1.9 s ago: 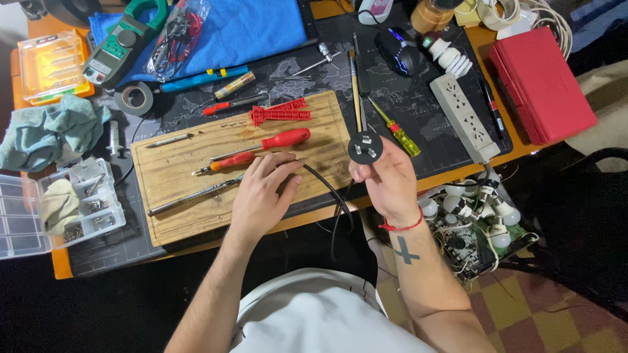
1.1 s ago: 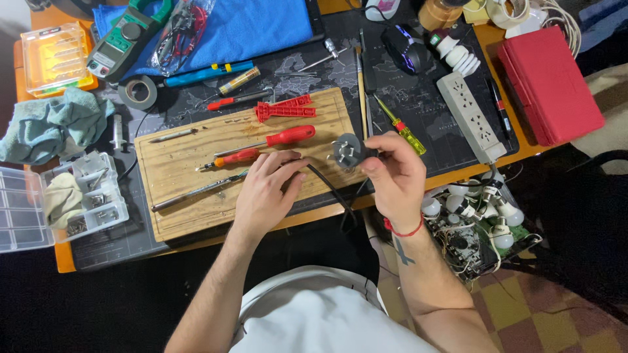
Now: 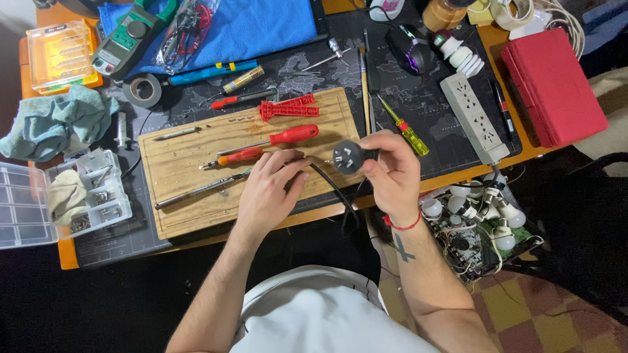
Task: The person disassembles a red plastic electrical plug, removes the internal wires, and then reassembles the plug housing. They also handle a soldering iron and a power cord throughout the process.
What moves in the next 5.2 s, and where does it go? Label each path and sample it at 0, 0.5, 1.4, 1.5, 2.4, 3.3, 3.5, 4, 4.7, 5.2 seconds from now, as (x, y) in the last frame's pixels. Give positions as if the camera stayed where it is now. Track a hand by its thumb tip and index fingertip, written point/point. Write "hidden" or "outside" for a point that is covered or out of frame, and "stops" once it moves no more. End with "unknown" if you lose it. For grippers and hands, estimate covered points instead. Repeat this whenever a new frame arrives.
black power cord with three-pin plug: (350, 157) (325, 162) (289, 166) (288, 165) (386, 101) (361, 101) stops
metal soldering iron barrel: (201, 190) (201, 190) (201, 190) (201, 190) (201, 190) (201, 190) (201, 190) (210, 186) (237, 182) (237, 178)
left hand: (308, 174)/(312, 164) (308, 176)/(305, 151) (284, 171)/(295, 157) (285, 170)/(294, 157) (305, 174)/(305, 156) (258, 162)/(261, 151) (241, 171)/(243, 159) (197, 200)/(197, 185) (224, 193)/(218, 184) (219, 192)/(205, 181)
right hand: (363, 156)/(362, 142) (334, 167)/(338, 154) (329, 158)/(327, 154) (327, 159)/(324, 151) (398, 112)/(402, 100) (338, 141)/(334, 127) (296, 164)/(286, 152) (255, 172)/(242, 162) (252, 177)/(249, 169) (261, 166)/(258, 160)

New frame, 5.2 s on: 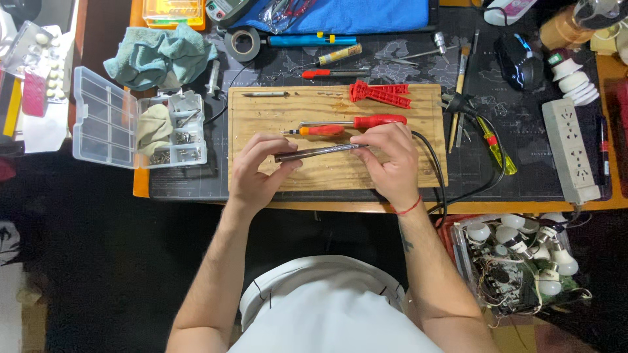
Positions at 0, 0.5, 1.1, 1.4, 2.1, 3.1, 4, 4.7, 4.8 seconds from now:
metal soldering iron barrel: (316, 151) (310, 144) (308, 145) (311, 149) (328, 147) (329, 143) (328, 151) stops
left hand: (303, 160)/(296, 146) (292, 146)/(288, 135) (296, 149)/(288, 137) (298, 151)/(289, 137) (314, 152)/(306, 141) (312, 145)/(311, 134) (319, 162)/(314, 154) (324, 170)/(316, 156) (324, 169)/(316, 156)
right hand: (352, 145)/(351, 138) (354, 142)/(353, 136) (344, 144)/(340, 137) (344, 144)/(339, 144) (336, 154)/(331, 136) (326, 151)/(319, 131) (331, 154)/(327, 145) (324, 163)/(328, 153) (323, 163)/(329, 153)

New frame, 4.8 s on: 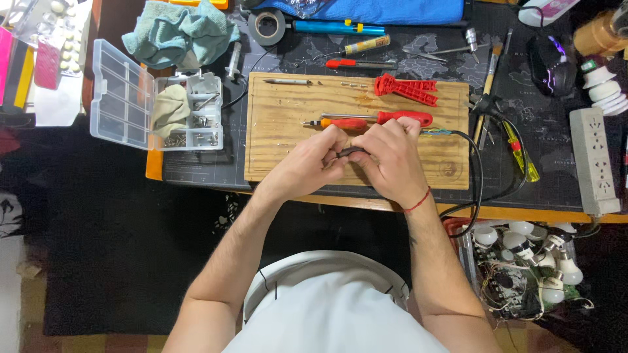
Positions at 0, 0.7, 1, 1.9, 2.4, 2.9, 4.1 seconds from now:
metal soldering iron barrel: (351, 150) (349, 152) (352, 151) (355, 142) (357, 140) (358, 136) (362, 130)
left hand: (345, 163)/(338, 150) (342, 164)/(337, 153) (343, 164)/(336, 152) (342, 150)/(345, 141) (339, 145)/(341, 139) (333, 140)/(336, 131) (313, 123)/(318, 113)
right hand: (347, 158)/(351, 147) (345, 159)/(348, 144) (347, 157)/(348, 143) (349, 148)/(349, 136) (353, 144)/(354, 132) (354, 141)/(352, 125) (396, 137)/(402, 134)

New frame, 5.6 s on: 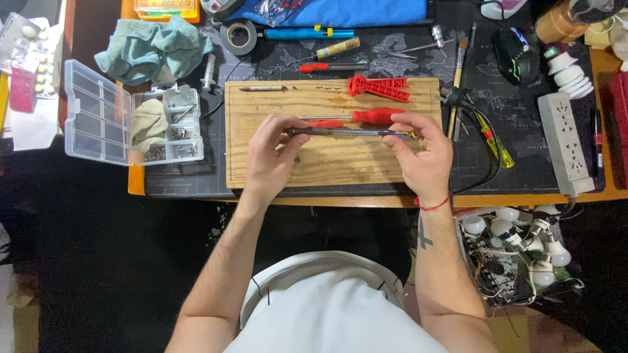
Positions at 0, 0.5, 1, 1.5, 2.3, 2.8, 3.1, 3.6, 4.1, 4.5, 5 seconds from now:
right hand: (380, 136)/(394, 116) (384, 137)/(398, 114) (385, 138)/(398, 120) (388, 134)/(403, 111) (383, 138)/(402, 107) (387, 138)/(397, 114) (379, 140)/(386, 130) (369, 137)/(374, 128) (374, 137)/(391, 116) (371, 138)/(387, 117) (372, 136)/(378, 128)

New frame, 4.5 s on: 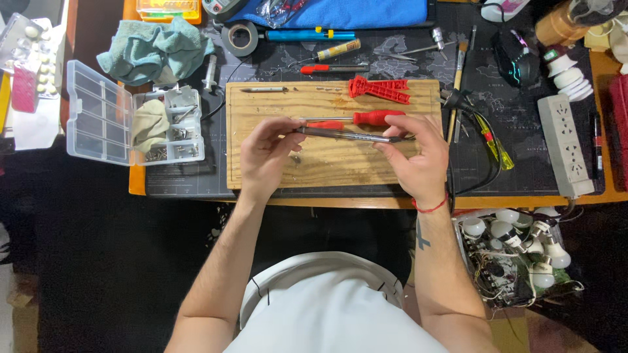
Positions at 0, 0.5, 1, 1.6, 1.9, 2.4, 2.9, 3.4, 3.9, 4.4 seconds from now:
metal soldering iron barrel: (344, 135) (345, 135) (340, 139) (333, 138) stops
left hand: (304, 135)/(299, 124) (306, 138)/(300, 123) (312, 142)/(305, 125) (309, 140)/(301, 126) (311, 143)/(303, 126) (307, 138)/(306, 127) (310, 142)/(308, 130) (311, 142)/(308, 131) (315, 143)/(311, 132) (308, 141)/(308, 132)
right hand: (373, 139)/(388, 118) (374, 137)/(379, 129) (338, 146)/(336, 129) (334, 141)/(330, 131) (336, 141)/(332, 134) (338, 141)/(331, 135) (341, 141)/(334, 135) (335, 145)/(334, 136) stops

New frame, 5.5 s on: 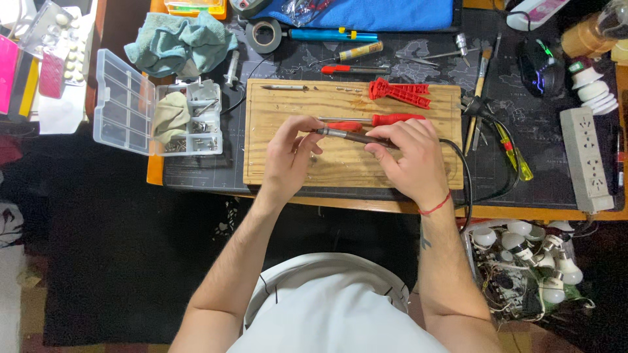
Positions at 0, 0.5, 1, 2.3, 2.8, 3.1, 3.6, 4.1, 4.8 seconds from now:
metal soldering iron barrel: (357, 137) (357, 138) (355, 141) (366, 147) (363, 146) (360, 146) (359, 149) (355, 148) (353, 143)
left hand: (317, 130)/(322, 123) (327, 140)/(322, 124) (328, 140)/(328, 129) (337, 147)/(337, 137) (333, 143)/(331, 134) (334, 144)/(328, 136) (346, 154)/(343, 136) (346, 152)/(341, 137) (341, 147)/(330, 131)
right hand: (365, 142)/(368, 135) (365, 142)/(370, 135) (371, 148)/(370, 136) (384, 149)/(386, 142) (377, 148)/(376, 137) (374, 149)/(373, 138) (367, 153)/(363, 139) (361, 155)/(358, 140) (374, 148)/(373, 141)

